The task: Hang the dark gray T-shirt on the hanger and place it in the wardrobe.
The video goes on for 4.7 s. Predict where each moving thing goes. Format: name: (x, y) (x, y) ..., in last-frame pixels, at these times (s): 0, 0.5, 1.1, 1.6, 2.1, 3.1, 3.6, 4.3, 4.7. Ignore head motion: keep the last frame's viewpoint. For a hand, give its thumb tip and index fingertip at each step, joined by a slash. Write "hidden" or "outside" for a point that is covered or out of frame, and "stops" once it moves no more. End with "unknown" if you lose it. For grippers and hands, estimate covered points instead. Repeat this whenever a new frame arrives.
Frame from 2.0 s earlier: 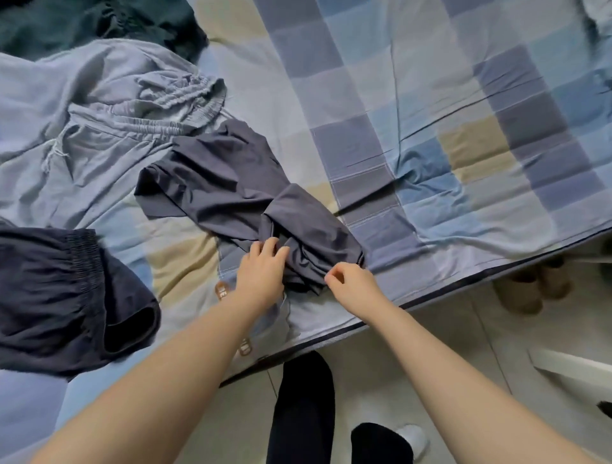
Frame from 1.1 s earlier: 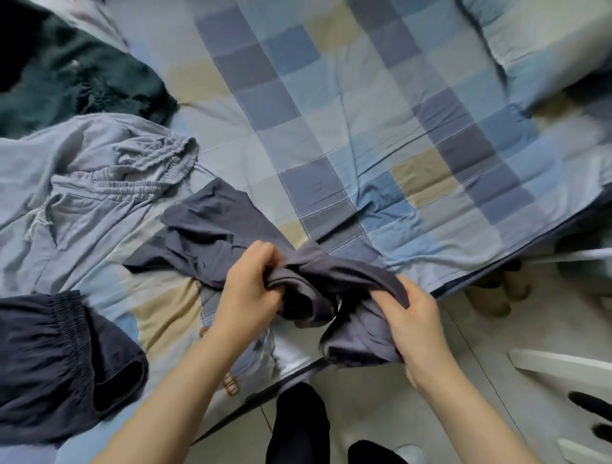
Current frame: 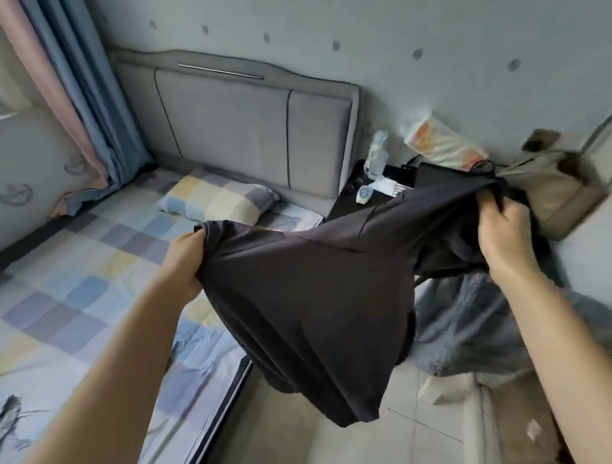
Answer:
dark gray T-shirt: (335, 292) (483, 298) (542, 248) (514, 240) outside outside outside outside outside
left hand: (213, 231)/(223, 232) (432, 237)/(438, 212) (475, 173)/(482, 175) (544, 154)/(566, 150) outside outside outside outside outside
right hand: (485, 184)/(472, 207) (552, 145)/(553, 154) (594, 181)/(590, 131) outside outside outside outside unknown

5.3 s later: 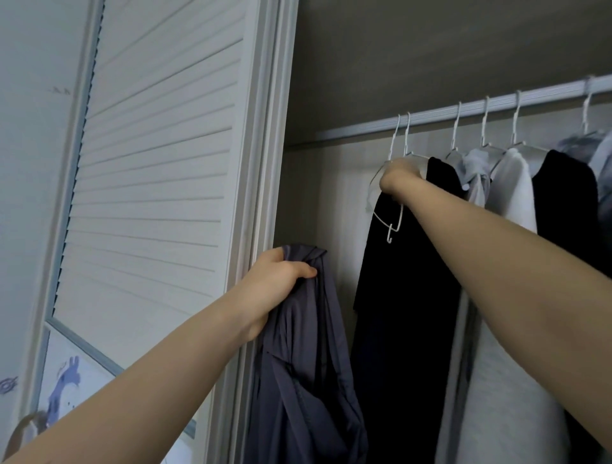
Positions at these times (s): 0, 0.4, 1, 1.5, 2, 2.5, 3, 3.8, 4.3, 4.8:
dark gray T-shirt: (304, 364) (307, 378) outside outside outside hidden hidden hidden hidden hidden
white wire hanger: (387, 196) (394, 160) outside outside outside outside outside outside hidden hidden
left hand: (313, 271)/(320, 262) (321, 278)/(324, 266) (311, 392)/(323, 377) (375, 441)/(414, 451) outside outside outside unknown
right hand: (391, 182)/(390, 177) (399, 148)/(391, 135) (438, 311)/(417, 324) outside outside outside unknown

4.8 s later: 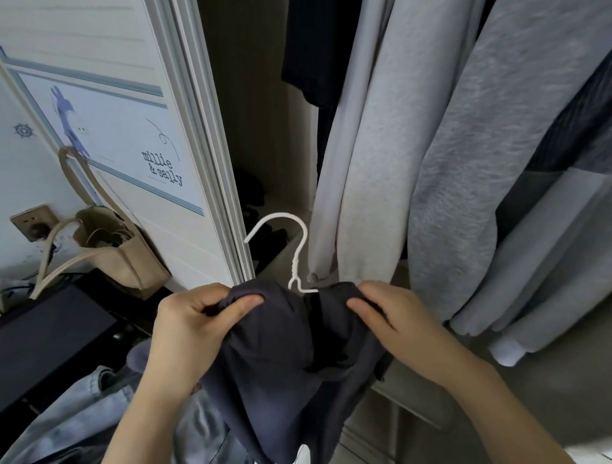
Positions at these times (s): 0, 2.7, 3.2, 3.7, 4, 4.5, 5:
dark gray T-shirt: (292, 368) outside outside outside (295, 202) stops
white wire hanger: (298, 282) hidden outside outside outside hidden hidden
gray jeans: (120, 421) (120, 421) (120, 421) (120, 421) (120, 421) (120, 421) outside
left hand: (254, 300)/(227, 325) outside outside (280, 9)/outside (230, 99)/(236, 78) (92, 444)/(98, 427) outside

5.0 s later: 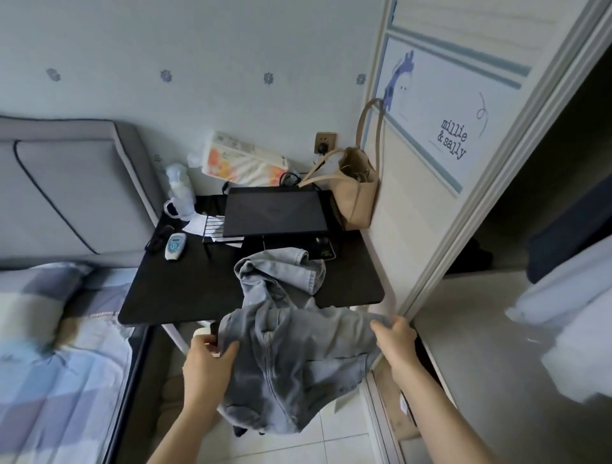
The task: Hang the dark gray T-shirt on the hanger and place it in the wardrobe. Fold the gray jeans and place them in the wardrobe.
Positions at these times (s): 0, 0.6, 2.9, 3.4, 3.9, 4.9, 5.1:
gray jeans: (287, 344) (281, 357) outside outside outside outside outside
left hand: (235, 343)/(218, 344) (246, 332)/(244, 352) unknown
right hand: (373, 325)/(383, 325) (374, 324)/(379, 344) outside outside outside outside outside

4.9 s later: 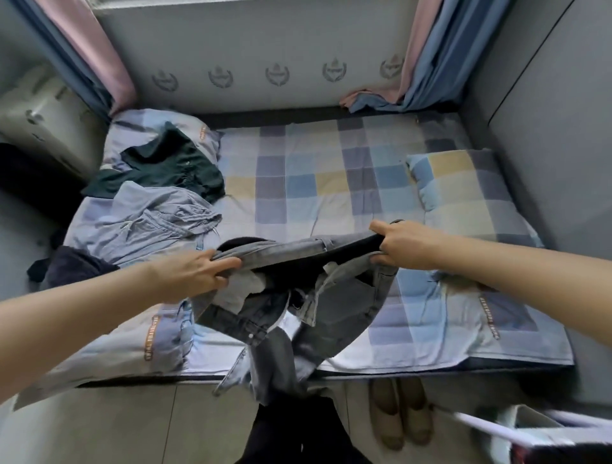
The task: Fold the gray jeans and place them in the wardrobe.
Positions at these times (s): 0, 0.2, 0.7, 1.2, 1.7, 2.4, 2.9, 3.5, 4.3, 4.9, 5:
gray jeans: (296, 306) (299, 299) (291, 304) (271, 334) (270, 279) (282, 251) (289, 272) (284, 264) (281, 250) stops
left hand: (199, 287)/(228, 282) (204, 251)/(212, 257) (210, 255)/(193, 253) (159, 279)/(142, 282) (179, 207)/(182, 212) (247, 230)/(238, 218) (258, 289)/(247, 293) (238, 263)/(240, 263) (247, 234)/(240, 232) (230, 234)/(230, 233) (229, 232)/(228, 230)
right hand: (371, 263)/(394, 253) (382, 254)/(402, 254) (381, 230)/(400, 238) (356, 262)/(392, 274) (342, 204)/(380, 202) (318, 214)/(320, 208) (284, 277)/(287, 277) (291, 257)/(291, 262) (249, 196)/(251, 195) (259, 199)/(254, 193) (280, 195)/(276, 192)

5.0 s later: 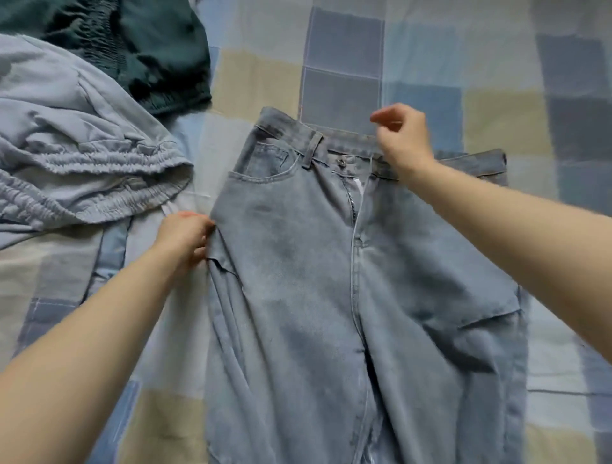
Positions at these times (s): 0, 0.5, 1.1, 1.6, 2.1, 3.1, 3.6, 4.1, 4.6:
gray jeans: (361, 311) (358, 309) (362, 316) (379, 361) (378, 432) outside outside (349, 442) (369, 419)
left hand: (210, 222)/(209, 220) (336, 161)/(332, 145) (382, 185)/(383, 152) outside/(258, 410) outside outside outside outside outside
right hand: (383, 135)/(368, 121) (451, 179)/(464, 147) (532, 186)/(530, 183) outside outside outside outside outside outside

